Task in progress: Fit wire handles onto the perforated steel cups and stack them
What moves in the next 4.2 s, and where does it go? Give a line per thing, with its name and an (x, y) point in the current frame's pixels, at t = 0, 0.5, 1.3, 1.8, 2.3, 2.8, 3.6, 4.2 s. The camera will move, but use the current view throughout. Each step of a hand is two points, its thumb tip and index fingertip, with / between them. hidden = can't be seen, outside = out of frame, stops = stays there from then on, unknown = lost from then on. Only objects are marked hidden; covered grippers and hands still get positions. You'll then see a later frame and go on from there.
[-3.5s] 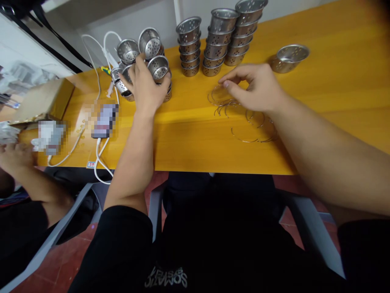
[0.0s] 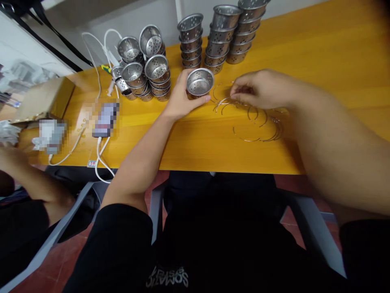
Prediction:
perforated steel cup: (200, 84) (197, 84) (196, 83) (199, 81) (208, 87) (211, 89) (209, 90) (207, 90)
curved wire handle: hidden (224, 102) (226, 81) (224, 78) (220, 78) (213, 85) (213, 88) (210, 86)
left hand: (210, 98)/(200, 71) (210, 98)/(200, 69) (206, 97)/(196, 70) (207, 94)/(198, 68) (216, 103)/(208, 75) (224, 104)/(212, 76) (215, 104)/(212, 79) (216, 104)/(211, 78)
right hand: (233, 99)/(231, 99) (232, 99)/(231, 98) (228, 86)/(228, 81) (222, 79)/(224, 76) (213, 80)/(214, 81) (210, 84)/(212, 75) (221, 92)/(223, 89) (216, 95)/(217, 86)

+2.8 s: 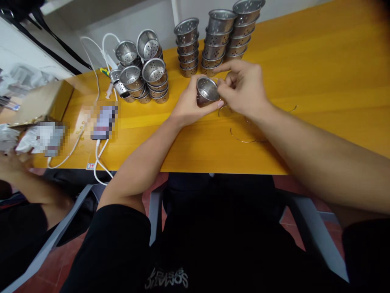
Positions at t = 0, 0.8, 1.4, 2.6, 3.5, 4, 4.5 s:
perforated steel cup: (207, 91) (206, 93) (204, 92) (204, 90) (117, 59) (122, 64) (126, 69)
left hand: (221, 106)/(208, 78) (212, 106)/(209, 82) (213, 106)/(208, 80) (215, 104)/(207, 77) (126, 69)/(99, 50) unknown
right hand: (207, 87)/(209, 78) (217, 95)/(219, 92) (212, 98)/(213, 88) (210, 104)/(203, 98) (224, 81)/(223, 65) (222, 83)/(222, 71) (221, 84)/(221, 73)

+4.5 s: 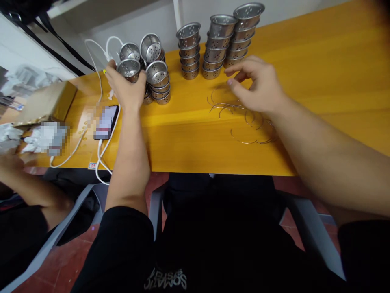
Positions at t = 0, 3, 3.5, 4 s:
perforated steel cup: (248, 15) hidden (295, 9) outside
perforated steel cup: (244, 33) hidden (283, 23) (286, 6)
stack of perforated steel cups: (237, 51) hidden (268, 48) (272, 43)
left hand: (139, 76)/(117, 62) (199, 103)/(199, 101) stops

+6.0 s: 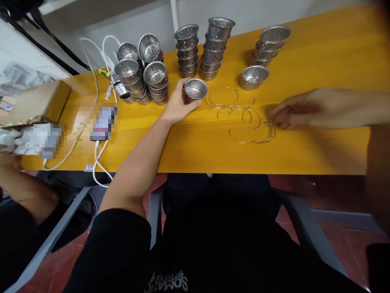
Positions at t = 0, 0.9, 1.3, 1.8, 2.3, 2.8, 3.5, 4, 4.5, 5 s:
perforated steel cup: (194, 91) (196, 93) (196, 93) (197, 95) (197, 95) (196, 94) (197, 90) (198, 93) (204, 98) (207, 100)
curved wire handle: hidden hidden hidden hidden hidden (234, 98) (239, 88) (217, 79) (211, 92) (207, 101)
pile of curved wire handles: (245, 118) (233, 114) (227, 107) (224, 109) (227, 109) (227, 112) stops
left hand: (200, 102)/(193, 80) (202, 104)/(194, 82) (202, 105)/(194, 83) (203, 106)/(195, 84) (203, 106)/(195, 85) (202, 105)/(195, 83) (200, 104)/(196, 80) (204, 108)/(199, 82) (210, 112)/(206, 86) (215, 117)/(210, 88)
right hand: (271, 124)/(265, 121) (238, 120)/(232, 108) (225, 111)/(221, 104) (227, 140)/(223, 105) (232, 110)/(231, 108) (236, 101)/(235, 102) (223, 57)/(233, 61) (211, 80)/(222, 80) (203, 90)/(215, 92) (202, 91)/(210, 91)

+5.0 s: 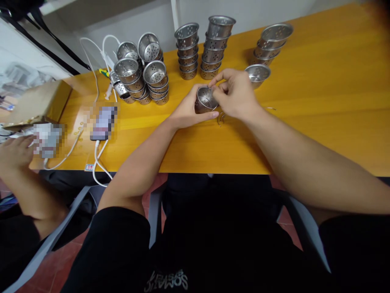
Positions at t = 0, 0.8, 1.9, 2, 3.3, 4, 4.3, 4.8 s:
perforated steel cup: (207, 99) (202, 97) (198, 94) (197, 94) (187, 90) (181, 88) stops
perforated steel cup: (258, 75) (258, 75) (258, 75) (258, 75) (258, 75) (252, 75) (242, 78) (207, 89)
curved wire handle: (207, 101) (203, 98) (198, 96) (198, 96) hidden hidden hidden hidden
left hand: (215, 116)/(210, 87) (210, 113)/(206, 86) (206, 109)/(202, 79) (206, 110)/(202, 80) (190, 99)/(181, 79) (211, 110)/(212, 90) (210, 107)/(209, 79) (212, 103)/(200, 67)
right hand: (202, 90)/(210, 91) (205, 97)/(213, 94) (204, 107)/(199, 100) (203, 109)/(197, 101) (218, 84)/(215, 79) (243, 85)/(250, 82) unknown

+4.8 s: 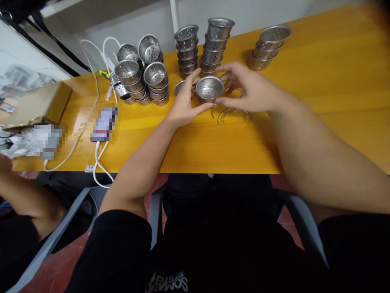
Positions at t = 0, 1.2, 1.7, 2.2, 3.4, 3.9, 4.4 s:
perforated steel cup: (209, 89) (201, 86) (201, 85) (201, 86) (200, 88) (198, 89) (201, 92)
curved wire handle: hidden hidden hidden (232, 116) (227, 83) (223, 82) (220, 84)
pile of curved wire handles: (230, 113) (230, 113) (238, 112) stops
left hand: (213, 103)/(201, 68) (209, 100)/(196, 69) (207, 101)/(196, 71) (205, 103)/(197, 72) (207, 105)/(198, 74) stops
right hand: (214, 101)/(210, 71) (232, 106)/(231, 105) (231, 115)/(219, 106) (239, 109)/(236, 110) (233, 79)/(230, 74) (226, 79)/(225, 82) (215, 75)/(218, 79)

